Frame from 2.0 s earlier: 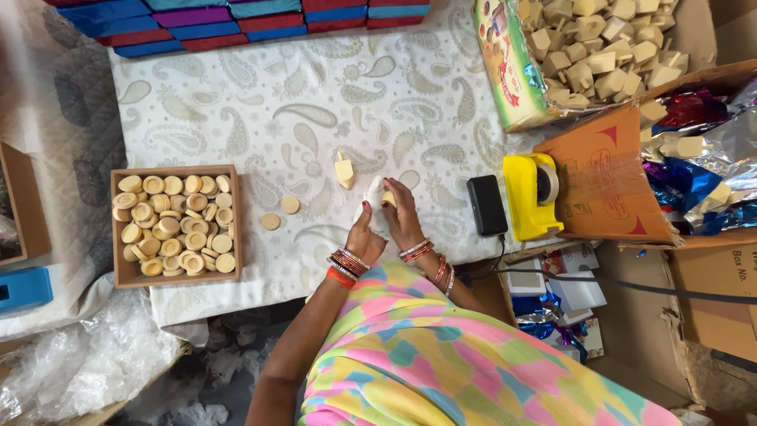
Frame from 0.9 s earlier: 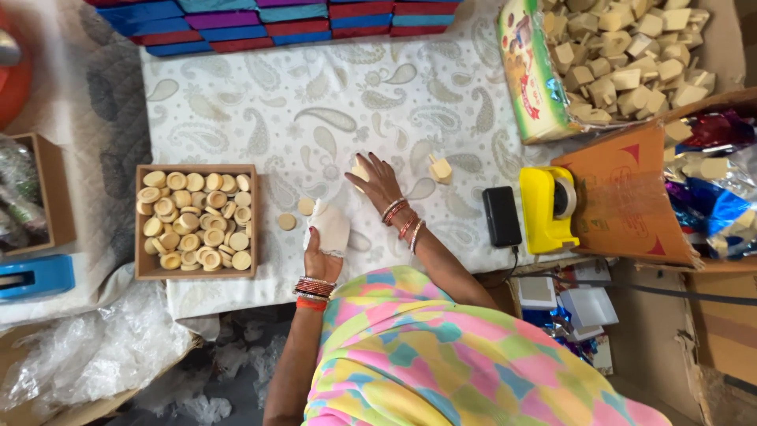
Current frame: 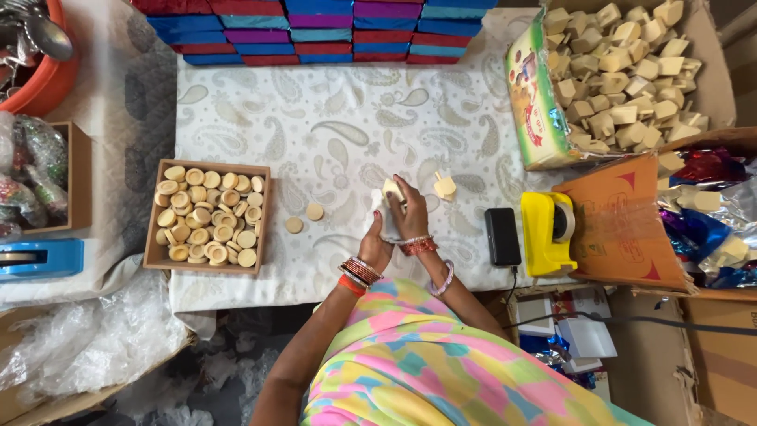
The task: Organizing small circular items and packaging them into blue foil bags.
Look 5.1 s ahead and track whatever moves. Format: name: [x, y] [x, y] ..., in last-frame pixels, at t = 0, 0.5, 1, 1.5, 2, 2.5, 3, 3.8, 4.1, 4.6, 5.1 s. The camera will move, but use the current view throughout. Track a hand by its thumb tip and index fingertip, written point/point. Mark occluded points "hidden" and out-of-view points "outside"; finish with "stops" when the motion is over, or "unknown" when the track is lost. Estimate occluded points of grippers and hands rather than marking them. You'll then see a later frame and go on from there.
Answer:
wooden dreidel top: [393, 191] [405, 191] [422, 197] [422, 199] [393, 203] [396, 205] [414, 201] [393, 228] [416, 192] [428, 181] [418, 196]
white sandpaper piece: [383, 213] [386, 207] [399, 208] [401, 216] [375, 219] [377, 213] [394, 202] [377, 197] [393, 200] [405, 217] [399, 204]
left hand: [375, 211]/[391, 203] [382, 209]/[401, 202] [396, 217]/[409, 208] [398, 217]/[414, 205] [370, 218]/[391, 213] [370, 218]/[391, 213] [385, 210]/[404, 203] [376, 199]/[400, 200] [389, 204]/[408, 197] [395, 205]/[419, 204] [389, 204]/[407, 199]
right hand: [392, 191]/[396, 177] [400, 200]/[415, 176] [415, 208]/[428, 185] [415, 209]/[427, 184] [387, 211]/[403, 189] [390, 213]/[407, 192] [403, 212]/[416, 183] [396, 239]/[401, 210] [414, 201]/[427, 176] [423, 190]/[436, 166] [414, 208]/[421, 182]

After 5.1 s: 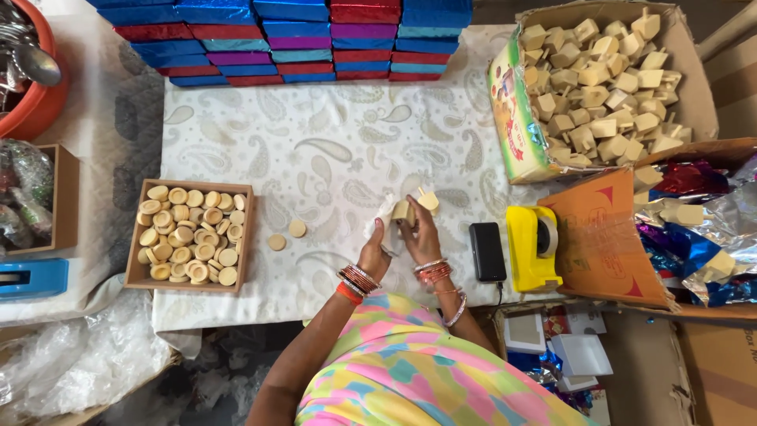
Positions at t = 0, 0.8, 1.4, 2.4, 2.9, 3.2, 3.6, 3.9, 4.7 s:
wooden dreidel top: [402, 212] [387, 239] [386, 224] [385, 227] [376, 213] [390, 215] [383, 217] [382, 217] [401, 225]
white sandpaper piece: [386, 220] [376, 225] [368, 234] [387, 211] [389, 208] [396, 199] [393, 214] [390, 212] [405, 199]
left hand: [376, 221]/[394, 215] [366, 216]/[388, 217] [356, 216]/[380, 216] [380, 227]/[365, 210] [385, 228]/[366, 200] [395, 234]/[384, 199] [387, 232]/[376, 190] [376, 231]/[376, 198] [405, 243]/[397, 209]
right hand: [400, 224]/[406, 198] [381, 251]/[396, 217] [391, 231]/[401, 207] [400, 226]/[389, 224] [397, 225]/[385, 226] [408, 216]/[397, 216] [393, 220]/[387, 200] [384, 235]/[386, 207] [413, 208]/[407, 190]

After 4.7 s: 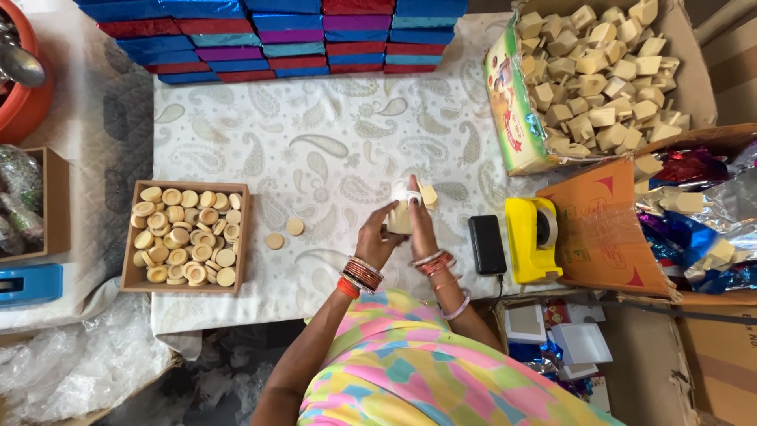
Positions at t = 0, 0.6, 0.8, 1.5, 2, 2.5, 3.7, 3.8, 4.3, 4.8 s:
wooden dreidel top: [400, 218] [379, 223] [387, 226] [407, 218] [405, 217] [396, 214] [397, 217] [393, 216] [400, 209] [397, 215]
white sandpaper piece: [403, 192] [391, 203] [390, 206] [407, 194] [404, 192] [413, 204] [401, 199] [405, 201] stops
left hand: [405, 237]/[396, 202] [391, 231]/[372, 196] [397, 236]/[384, 202] [409, 235]/[397, 203] [404, 231]/[395, 203] [395, 224]/[388, 204] [403, 233]/[394, 208] [400, 227]/[390, 203] [403, 225]/[391, 200] [397, 224]/[388, 202]
right hand: [412, 201]/[405, 182] [392, 220]/[389, 191] [398, 217]/[395, 190] [426, 195]/[410, 179] [429, 197]/[416, 179] [431, 198]/[411, 191] [408, 201]/[389, 196] [404, 207]/[392, 196] [414, 203]/[399, 208] [413, 201]/[400, 209]

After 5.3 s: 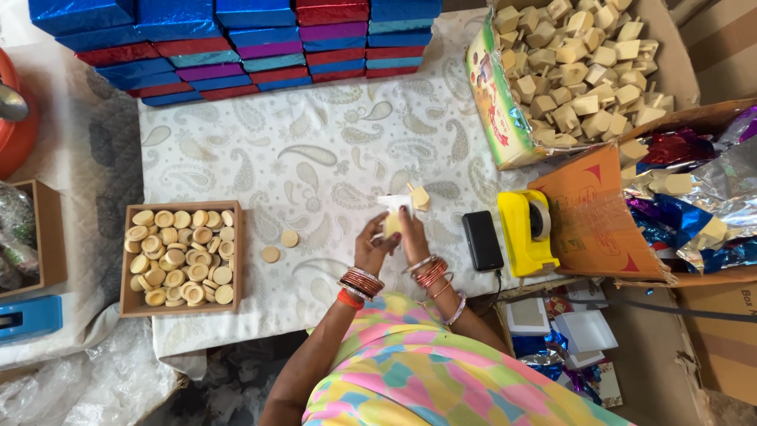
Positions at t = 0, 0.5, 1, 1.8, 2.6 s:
wooden dreidel top: [393, 224] [389, 221] [393, 226] [387, 220] [381, 212]
left hand: [399, 237]/[389, 213] [392, 235]/[376, 214] [393, 233]/[387, 217] [379, 226]/[383, 220] [387, 225]/[377, 208]

